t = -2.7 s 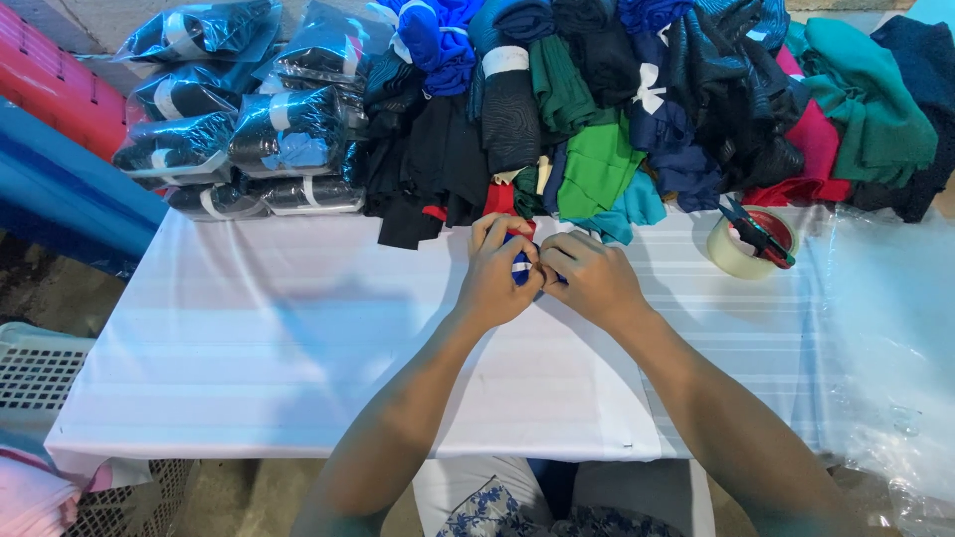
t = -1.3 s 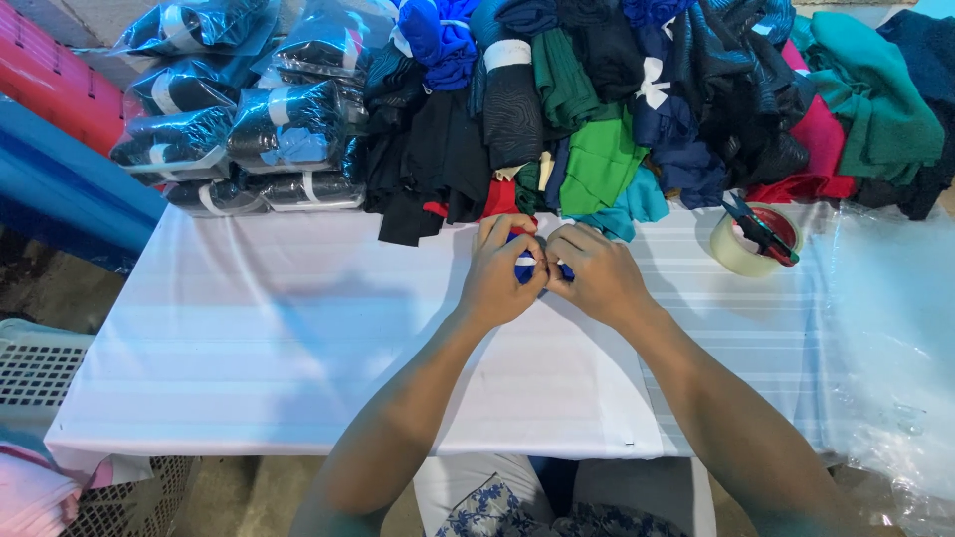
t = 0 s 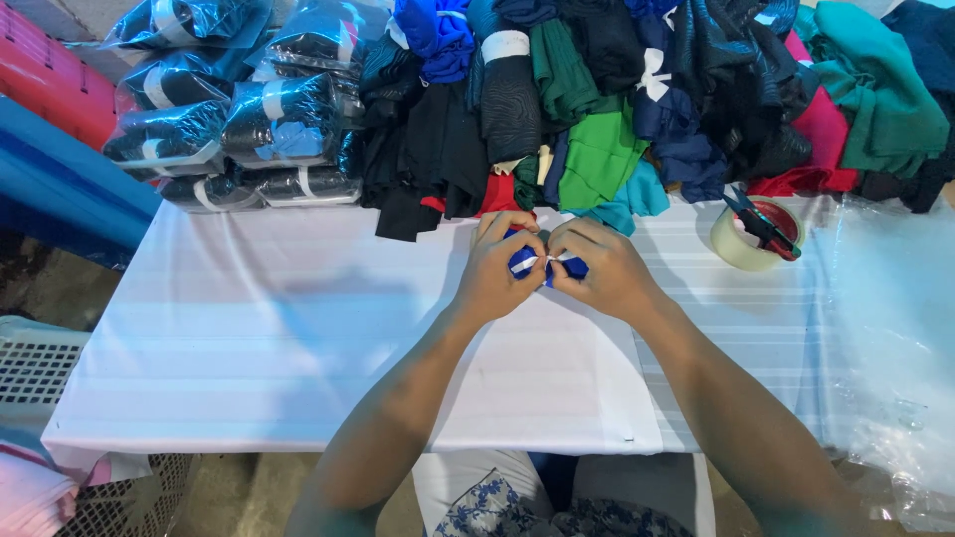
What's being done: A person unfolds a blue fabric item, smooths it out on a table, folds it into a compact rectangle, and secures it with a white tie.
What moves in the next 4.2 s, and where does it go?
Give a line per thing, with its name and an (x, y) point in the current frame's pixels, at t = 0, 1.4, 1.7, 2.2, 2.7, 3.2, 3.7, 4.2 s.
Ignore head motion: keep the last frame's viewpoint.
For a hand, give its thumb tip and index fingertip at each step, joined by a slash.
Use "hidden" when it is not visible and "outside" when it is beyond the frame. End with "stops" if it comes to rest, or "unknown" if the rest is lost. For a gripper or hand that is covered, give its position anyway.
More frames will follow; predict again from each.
shiny royal blue fabric: (546, 267) (549, 268) (551, 266) (551, 267) (551, 268) (552, 256) (537, 253) (542, 233)
white fabric tie: (539, 261) (543, 259) (550, 254) (553, 251) (546, 258) (542, 251) (536, 237) (543, 227)
left hand: (541, 260)/(541, 257) (543, 258)/(544, 253) (541, 259)/(544, 252) (531, 286)/(540, 236) (526, 286)/(532, 241) (529, 284)/(525, 235) (529, 281)/(519, 241) (533, 265)/(509, 231)
right hand: (549, 253)/(555, 259) (557, 247)/(561, 256) (557, 252)/(560, 248) (575, 233)/(573, 238) (556, 244)/(549, 242) (557, 238)/(569, 249) (552, 253)/(554, 258) (574, 236)/(574, 239)

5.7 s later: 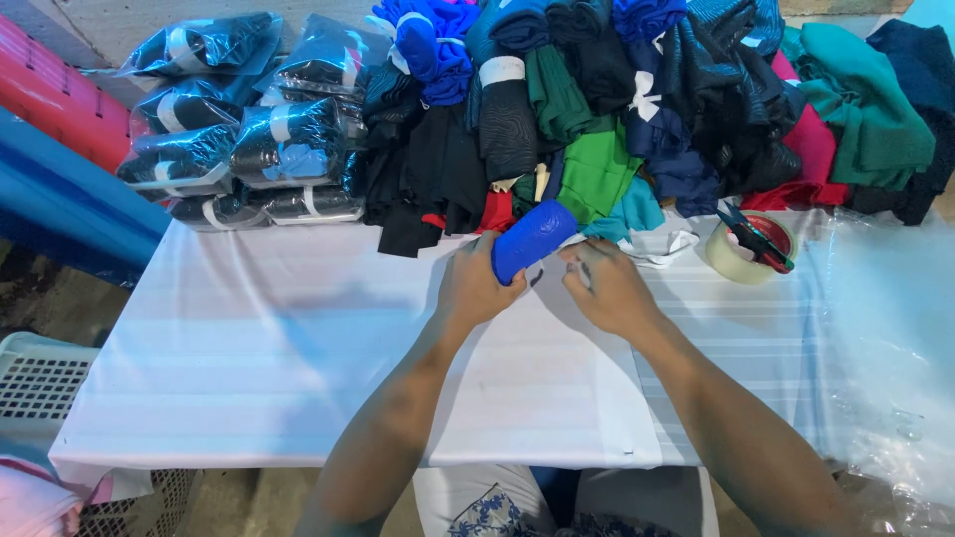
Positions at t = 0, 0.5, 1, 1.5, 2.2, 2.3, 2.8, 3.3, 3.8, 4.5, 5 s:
shiny royal blue fabric: (533, 240) (539, 246) (543, 256) (540, 273) (535, 281) (535, 283) (542, 278) (545, 281) (538, 279) (506, 284) (521, 289)
left hand: (526, 270)/(503, 238) (547, 268)/(527, 251) (543, 259)/(532, 242) (547, 262)/(529, 235) (529, 247)/(494, 232) (511, 247)/(495, 233) (565, 330)/(547, 288) (554, 303)/(567, 251) (516, 254)/(539, 229) (434, 283)/(415, 276) (487, 266)/(496, 242)
right hand: (570, 267)/(561, 261) (553, 260)/(553, 223) (566, 251)/(566, 216) (541, 255)/(542, 243) (542, 267)/(560, 228) (543, 272)/(558, 227) (557, 270)/(561, 233) (563, 264)/(568, 227) (558, 269)/(554, 238) (595, 264)/(580, 227) (618, 252)/(623, 243)

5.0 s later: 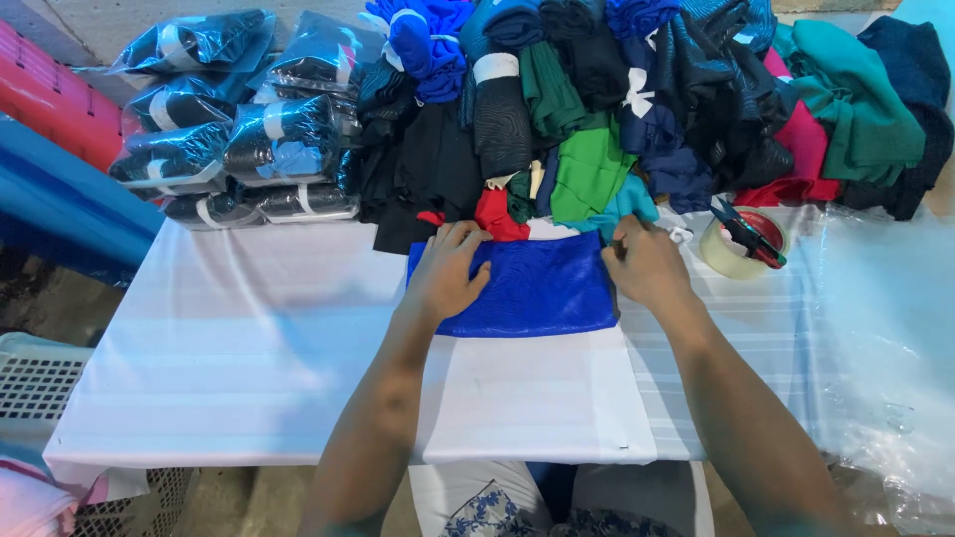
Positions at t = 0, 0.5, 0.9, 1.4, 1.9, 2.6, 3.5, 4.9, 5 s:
shiny royal blue fabric: (518, 286) (517, 287) (518, 287) (521, 290) (509, 275) (524, 261) (519, 282) (564, 326) (563, 326)
left hand: (483, 263)/(492, 240) (470, 250)/(473, 242) (482, 265)/(481, 235) (547, 291)/(542, 281) (550, 311)/(571, 278) (439, 213)/(453, 197) (416, 245)/(412, 257) (422, 256)/(433, 239) (411, 252)/(429, 226)
right hand: (614, 249)/(618, 240) (578, 253)/(593, 241) (581, 241)/(585, 231) (552, 276)/(553, 269) (571, 352)/(547, 301) (612, 216)/(604, 205) (615, 291)/(596, 277) (641, 240)/(635, 258) (639, 242)/(638, 251)

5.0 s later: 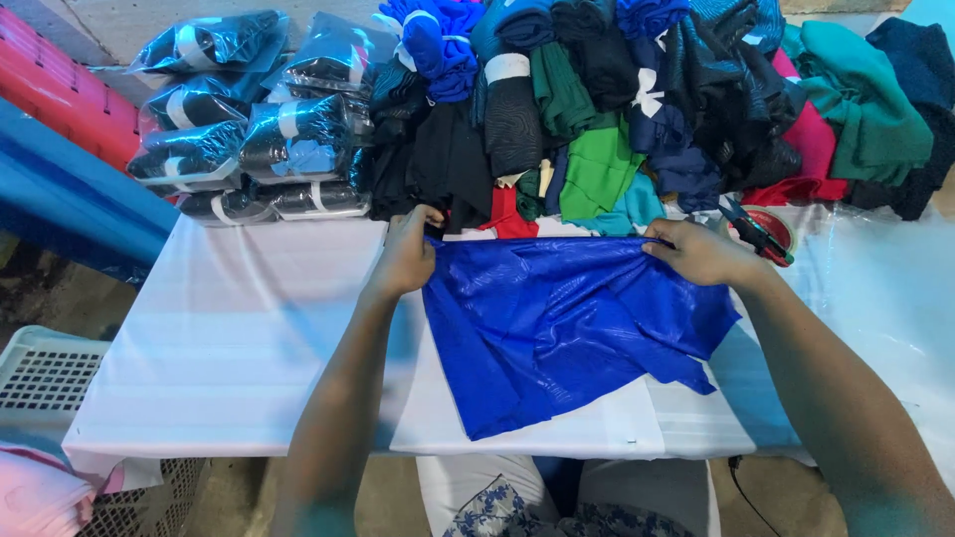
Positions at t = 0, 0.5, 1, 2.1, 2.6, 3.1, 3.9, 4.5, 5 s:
shiny royal blue fabric: (571, 322) (565, 324) (558, 328) (532, 331) (520, 331) (520, 332) (521, 327) (528, 326) (526, 318)
left hand: (422, 248)/(440, 223) (498, 378)/(516, 336) (501, 378)/(506, 350) (527, 304)/(507, 254) (509, 299)/(493, 248) (503, 287)/(478, 242) (415, 260)/(416, 241) (389, 271)/(378, 243) (352, 260)/(344, 252)
right hand: (648, 241)/(647, 250) (628, 241)/(641, 236) (566, 292)/(567, 252) (613, 345)/(635, 317) (678, 263)/(675, 239) (680, 256)/(693, 247) (582, 283)/(579, 246) (627, 232)/(628, 223) (701, 217)/(697, 215)

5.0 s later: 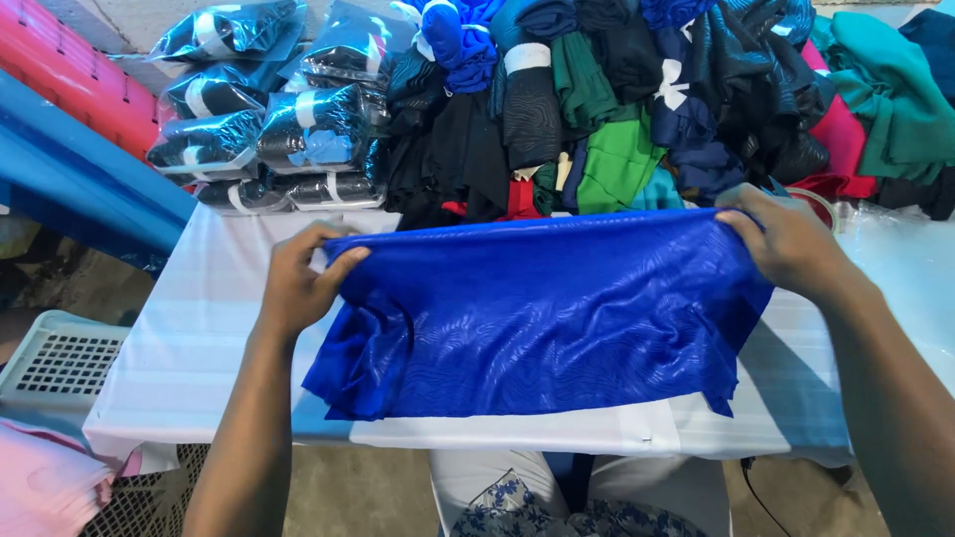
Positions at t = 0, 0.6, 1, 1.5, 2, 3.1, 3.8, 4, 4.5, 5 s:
shiny royal blue fabric: (540, 313) (564, 336) (559, 335) (556, 335) (556, 334) (552, 332) (550, 330) (551, 333) (551, 332) (563, 337)
left hand: (366, 252)/(358, 244) (391, 244)/(362, 238) (383, 236)/(383, 220) (438, 305)/(436, 261) (343, 308)/(295, 286) (381, 278)/(363, 232) (522, 319)/(529, 265) (453, 258)/(449, 223) (313, 244)/(292, 232) (355, 387)/(315, 373)
right hand: (722, 213)/(718, 210) (696, 224)/(691, 234) (670, 229)/(676, 210) (619, 306)/(622, 251) (594, 307)/(603, 248) (726, 252)/(729, 215) (728, 235)/(729, 207) (684, 282)/(686, 273) (674, 271)/(678, 250) (515, 301)/(515, 291)

